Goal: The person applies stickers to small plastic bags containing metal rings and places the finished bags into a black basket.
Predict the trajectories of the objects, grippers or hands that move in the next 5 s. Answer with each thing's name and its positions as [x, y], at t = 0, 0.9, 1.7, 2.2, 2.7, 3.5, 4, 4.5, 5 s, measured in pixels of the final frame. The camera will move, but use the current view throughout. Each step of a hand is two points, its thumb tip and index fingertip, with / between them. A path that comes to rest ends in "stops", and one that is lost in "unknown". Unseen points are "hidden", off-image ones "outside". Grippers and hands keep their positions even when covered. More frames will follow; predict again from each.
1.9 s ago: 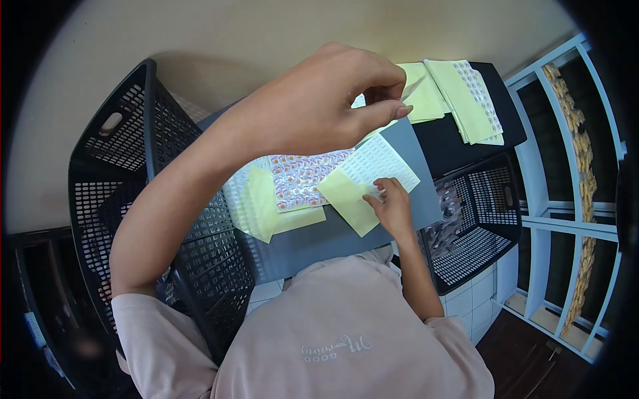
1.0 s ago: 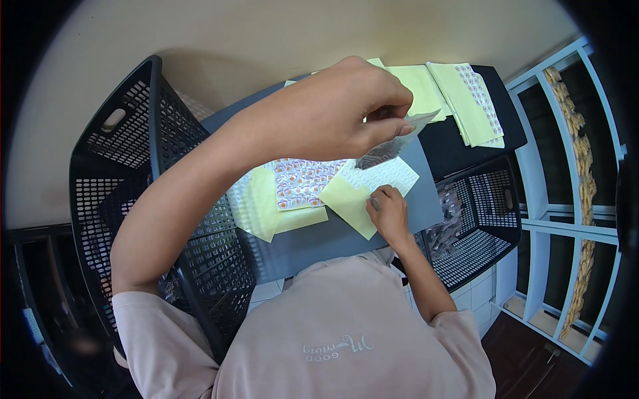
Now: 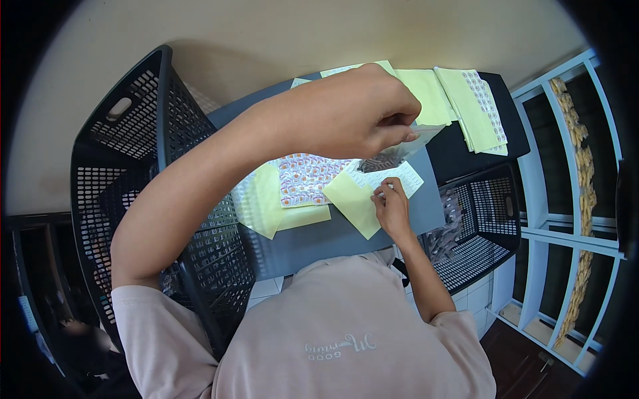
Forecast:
small clear zip bag with dark contents: [399, 151] [407, 136] [398, 143] [417, 114] [433, 114] [429, 81] [430, 83] [431, 84] [425, 84]
small white label sticker: hidden hidden hidden [409, 150] [410, 139] [412, 110] hidden hidden hidden
left hand: [404, 134]/[387, 126] [401, 134]/[388, 126] [405, 129]/[388, 122] [415, 95]/[405, 95] [432, 92]/[424, 93] [419, 60]/[417, 74] [418, 79]/[415, 88] [412, 80]/[409, 88] [407, 76]/[404, 89]
right hand: [376, 198]/[378, 195] [377, 199]/[378, 195] [382, 194]/[382, 190] [413, 152]/[421, 138] [432, 121]/[460, 98] [417, 113]/[420, 110] [402, 100]/[407, 102] stops

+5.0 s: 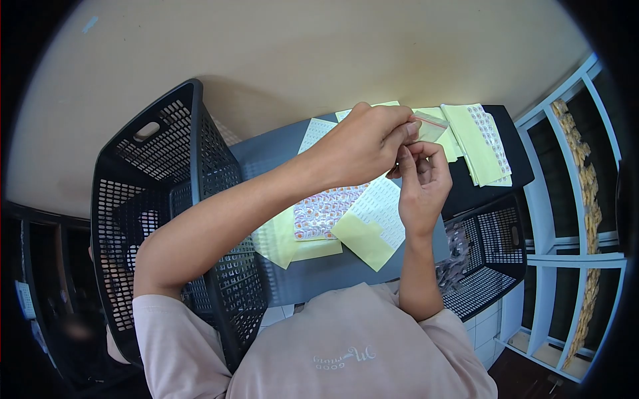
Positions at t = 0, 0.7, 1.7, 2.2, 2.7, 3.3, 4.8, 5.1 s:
small clear zip bag with dark contents: [424, 133] [419, 136] [422, 125] [426, 123] [413, 119] [421, 120] [400, 124] [406, 127]
yellow backing sheet of white labels: [374, 223] [374, 223] [374, 223] [374, 223] [374, 223] [374, 223] [351, 231] [388, 228]
left hand: [408, 128]/[407, 138] [406, 130]/[403, 140] [417, 103]/[411, 127] [411, 103]/[412, 124] [398, 98]/[400, 117] [404, 104]/[404, 120] [393, 111]/[392, 103] [395, 119]/[395, 107]
right hand: [403, 148]/[406, 150] [401, 154]/[411, 156] [411, 148]/[429, 151] [407, 146]/[415, 138] [400, 149]/[405, 140] [400, 145]/[403, 138] [348, 215]/[354, 194] [380, 222]/[387, 213]

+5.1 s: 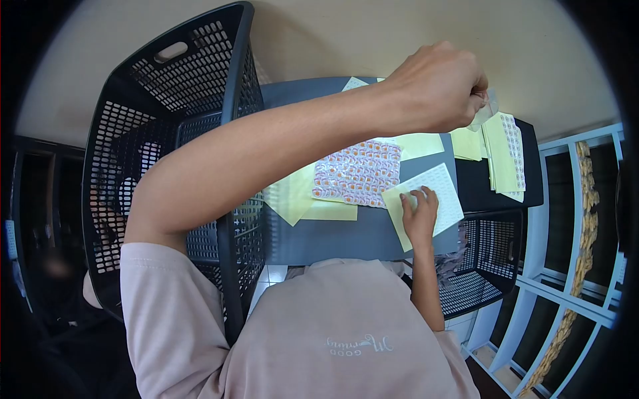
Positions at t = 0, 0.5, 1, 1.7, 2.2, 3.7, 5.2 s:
small clear zip bag with dark contents: [483, 112] [480, 119] [483, 116] [479, 121] [477, 124] [472, 126] [512, 96]
left hand: [477, 100]/[475, 89] [471, 109]/[472, 100] [480, 98]/[477, 93] [473, 105]/[474, 101] [471, 108]/[470, 105] [465, 112]/[464, 111] [500, 74]/[495, 73]
right hand: [403, 199]/[412, 192] [351, 203]/[351, 193] [350, 200]/[350, 193] [347, 203]/[349, 194] [351, 198]/[348, 195] [359, 197]/[352, 187] [543, 118]/[525, 95]

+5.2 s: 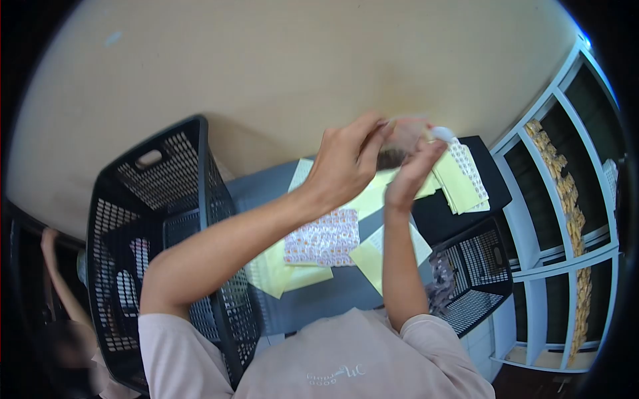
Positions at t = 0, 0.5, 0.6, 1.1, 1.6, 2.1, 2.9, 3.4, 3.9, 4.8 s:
small clear zip bag with dark contents: [401, 143] [373, 118] [377, 119] [386, 119] [382, 130] [399, 150] [414, 145] [397, 154] [406, 189] [508, 299]
small white label sticker: hidden hidden hidden hidden hidden hidden [406, 121] hidden hidden [528, 278]
round colorful logo sticker: [442, 135] [417, 125] [397, 138] [390, 140] [387, 148] [387, 168] [410, 165] [386, 173] [394, 202] [486, 309]
left hand: [385, 132]/[384, 131] [355, 92]/[367, 106] [355, 91]/[371, 106] [359, 91]/[379, 105] [354, 90]/[375, 105] [389, 117]/[388, 125] [402, 166]/[404, 154] [387, 145]/[387, 143] [407, 175]/[408, 170] [488, 306]/[503, 295]
right hand: [440, 142]/[426, 129] [424, 134]/[425, 126] [406, 146]/[407, 136] [391, 156]/[395, 147] [390, 165]/[393, 153] [385, 164]/[385, 155] [407, 160]/[404, 156] [383, 178]/[385, 163] [410, 190]/[398, 188] [489, 306]/[489, 295]

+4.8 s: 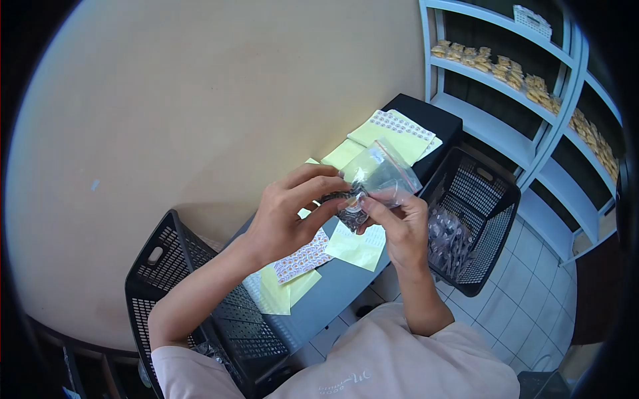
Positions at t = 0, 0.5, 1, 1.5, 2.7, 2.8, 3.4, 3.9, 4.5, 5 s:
small clear zip bag with dark contents: [375, 186] [458, 336] [544, 334] [579, 245] [557, 235] [558, 236] [560, 240] [553, 231] [515, 270] [504, 220]
small white label sticker: [377, 156] [484, 308] [560, 316] [583, 234] [558, 225] [558, 226] [561, 232] [553, 216] [521, 258] hidden
round colorful logo sticker: [353, 206] [435, 349] [529, 345] [573, 252] [553, 243] [554, 245] [556, 248] [549, 240] [511, 277] hidden
left hand: [340, 202]/[344, 185] [421, 358]/[445, 349] [519, 349]/[543, 337] [569, 260]/[578, 244] [551, 249]/[556, 235] [552, 250]/[556, 237] [553, 250]/[557, 241] [546, 245]/[547, 236] [507, 279]/[503, 271] [460, 286]/[454, 273]
right hand: [363, 204]/[360, 197] [443, 349]/[440, 331] [539, 346]/[539, 335] [578, 258]/[575, 247] [560, 242]/[556, 238] [561, 244]/[557, 241] [564, 244]/[560, 238] [558, 233]/[553, 230] [524, 261]/[521, 260] [517, 224]/[516, 222]

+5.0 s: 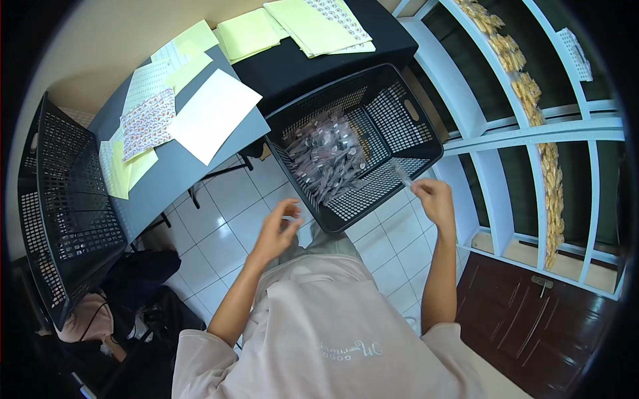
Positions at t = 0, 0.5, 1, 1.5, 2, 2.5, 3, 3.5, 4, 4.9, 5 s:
small clear zip bag with dark contents: [401, 173] [360, 168] hidden hidden hidden hidden hidden hidden hidden hidden hidden
small clear zip bag with dark contents: hidden hidden hidden hidden hidden hidden [67, 245] [67, 245] [64, 248] [33, 235] [24, 235]
left hand: [304, 224]/[301, 205] [289, 256]/[285, 253] [308, 267]/[306, 266] [298, 293]/[296, 291] [255, 297]/[254, 293] [181, 350]/[190, 346] [109, 349]/[112, 343] [63, 314]/[60, 307] [69, 313]/[61, 305] [72, 318]/[60, 309] [79, 333]/[71, 322]
right hand: [416, 188]/[416, 185] [370, 166]/[369, 165] [372, 135]/[368, 134] [363, 164]/[359, 162] [369, 163]/[365, 163] [266, 175]/[266, 174] [128, 122]/[129, 121] unknown

